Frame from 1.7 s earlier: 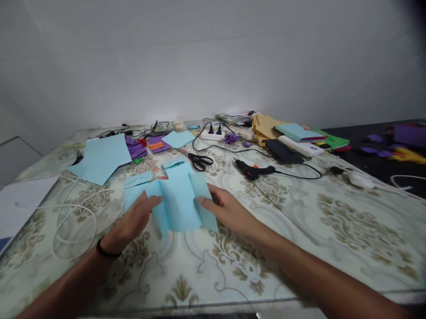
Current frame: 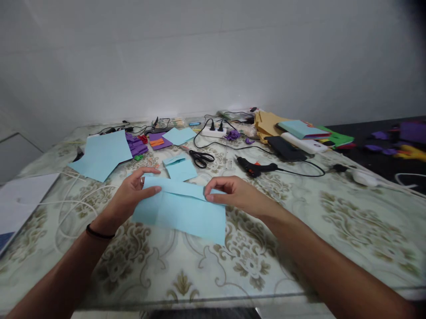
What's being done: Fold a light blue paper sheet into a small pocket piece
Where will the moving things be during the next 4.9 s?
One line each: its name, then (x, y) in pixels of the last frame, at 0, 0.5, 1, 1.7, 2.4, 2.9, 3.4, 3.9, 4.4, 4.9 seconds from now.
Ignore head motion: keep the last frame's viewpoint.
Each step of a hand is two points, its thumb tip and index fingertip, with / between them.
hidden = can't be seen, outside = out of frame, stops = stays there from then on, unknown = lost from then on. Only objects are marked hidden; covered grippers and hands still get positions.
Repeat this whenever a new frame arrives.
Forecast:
light blue creased paper sheet: (182, 209) (194, 243) (200, 252) (202, 257) (208, 265) (194, 238) (192, 241) (194, 232) (199, 233) (200, 230)
left hand: (163, 187)/(159, 175) (181, 210)/(183, 194) (184, 213)/(161, 217) (186, 216)/(163, 221) (188, 221)/(168, 226) (178, 207)/(160, 213) (180, 216)/(183, 209) (171, 218)/(192, 210) (166, 227)/(193, 218) (172, 225)/(194, 220)
right hand: (204, 198)/(207, 197) (188, 222)/(199, 225) (185, 213)/(196, 221) (186, 211)/(195, 221) (184, 215)/(193, 224) (190, 218)/(202, 221) (194, 226)/(205, 227) (203, 218)/(197, 211) (212, 222)/(202, 219) (214, 220)/(205, 219)

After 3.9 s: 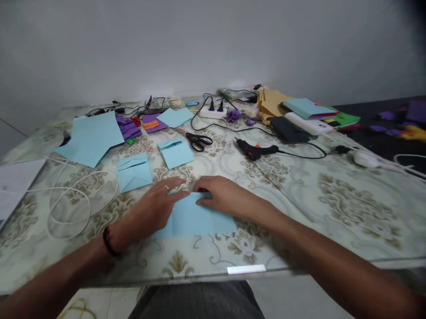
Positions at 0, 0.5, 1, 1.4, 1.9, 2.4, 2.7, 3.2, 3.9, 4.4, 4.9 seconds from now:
light blue creased paper sheet: (190, 215) (195, 216) (195, 214) (194, 213) (194, 215) (196, 207) (195, 208) (196, 215) (194, 213) stops
left hand: (166, 203)/(188, 194) (161, 211)/(189, 202) (167, 210)/(189, 204) (167, 211)/(189, 203) (170, 219)/(190, 212) (162, 212)/(192, 202) (179, 216)/(193, 202) (189, 223)/(194, 206) (188, 223)/(188, 200) (188, 225)/(187, 201) (179, 216)/(188, 201)
right hand: (199, 202)/(192, 195) (207, 205)/(197, 203) (210, 204)/(200, 203) (209, 205)/(200, 205) (215, 196)/(207, 198) (221, 198)/(207, 197) (219, 198)/(208, 199) (223, 203)/(194, 201) (212, 203)/(195, 201) stops

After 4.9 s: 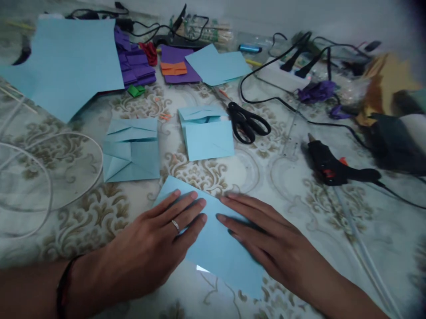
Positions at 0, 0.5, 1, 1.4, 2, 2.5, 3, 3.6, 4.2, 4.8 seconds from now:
left hand: (186, 238)/(206, 220) (190, 236)/(208, 220) (186, 239)/(203, 218) (186, 237)/(207, 218) (183, 238)/(213, 219) (205, 259)/(221, 224) (207, 259)/(218, 225) (205, 260)/(215, 222) (206, 260)/(215, 216) (208, 261)/(215, 216)
right hand: (239, 230)/(218, 218) (241, 230)/(219, 219) (239, 234)/(219, 220) (232, 241)/(218, 219) (281, 253)/(257, 239) (261, 256)/(241, 231) (223, 240)/(208, 213) (243, 257)/(224, 222) (287, 269)/(262, 242) (269, 265)/(247, 230)

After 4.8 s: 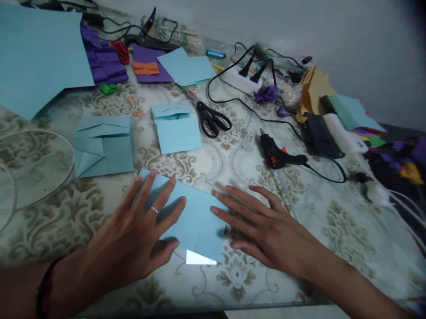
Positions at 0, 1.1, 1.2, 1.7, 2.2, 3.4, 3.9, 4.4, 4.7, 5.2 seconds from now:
light blue creased paper sheet: (182, 220) (180, 222) (182, 221) (180, 224) (181, 226) (181, 216) (182, 219) (182, 151) (189, 176) (188, 196)
left hand: (180, 240)/(186, 201) (179, 240)/(182, 202) (179, 241)/(181, 203) (181, 241)/(180, 210) (180, 241)/(177, 215) (169, 224)/(178, 200) (172, 198)/(187, 184) (189, 165)/(179, 163) (181, 178)/(171, 158) (167, 192)/(193, 183)
right hand: (228, 236)/(212, 211) (198, 222)/(181, 198) (194, 221)/(179, 197) (174, 209)/(161, 190) (153, 208)/(145, 185) (234, 230)/(219, 209) (203, 212)/(201, 191) (232, 160)/(234, 138) (208, 187)/(205, 184) (206, 191)/(198, 171)

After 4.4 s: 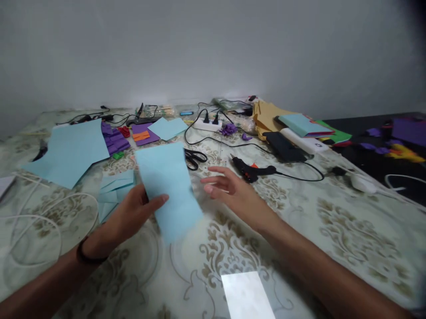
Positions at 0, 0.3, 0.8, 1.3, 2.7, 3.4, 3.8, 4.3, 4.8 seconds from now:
light blue creased paper sheet: (168, 189) (178, 205) (184, 223) (186, 225) (184, 231) (187, 238) (186, 245) stops
left hand: (173, 197)/(170, 197) (170, 208)/(164, 195) (167, 222)/(185, 211) (169, 222)/(182, 217) (166, 222)/(180, 217) (167, 230)/(187, 225) (172, 234)/(183, 224) (176, 239)/(184, 215) (176, 238)/(182, 212)
right hand: (199, 188)/(203, 172) (193, 211)/(193, 210) (200, 216)/(189, 201) (206, 225)/(189, 214) (202, 250)/(192, 239) (207, 242)/(195, 233) (198, 245)/(188, 224) (195, 243)/(183, 222) (194, 243)/(182, 223)

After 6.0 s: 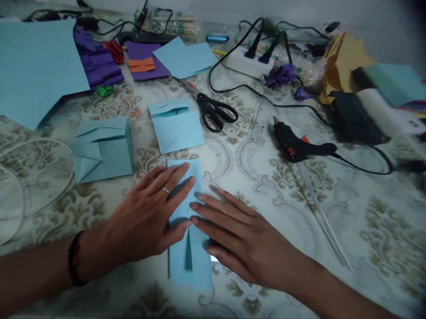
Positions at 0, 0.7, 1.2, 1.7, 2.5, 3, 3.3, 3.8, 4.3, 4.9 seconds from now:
left hand: (189, 219)/(195, 183) (191, 229)/(194, 181) (191, 228)/(193, 180) (190, 230)/(192, 181) (189, 230)/(193, 181) (190, 232)/(191, 180) (191, 230)/(192, 179) (189, 231)/(191, 180) (191, 235)/(191, 180) (190, 238)/(190, 180)
right hand: (208, 246)/(190, 223) (218, 281)/(199, 262) (218, 292)/(200, 257) (217, 239)/(198, 218) (216, 233)/(197, 213) (215, 227)/(196, 206) (212, 218)/(195, 192) (198, 197)/(192, 171) (204, 221)/(197, 188) (216, 274)/(200, 239)

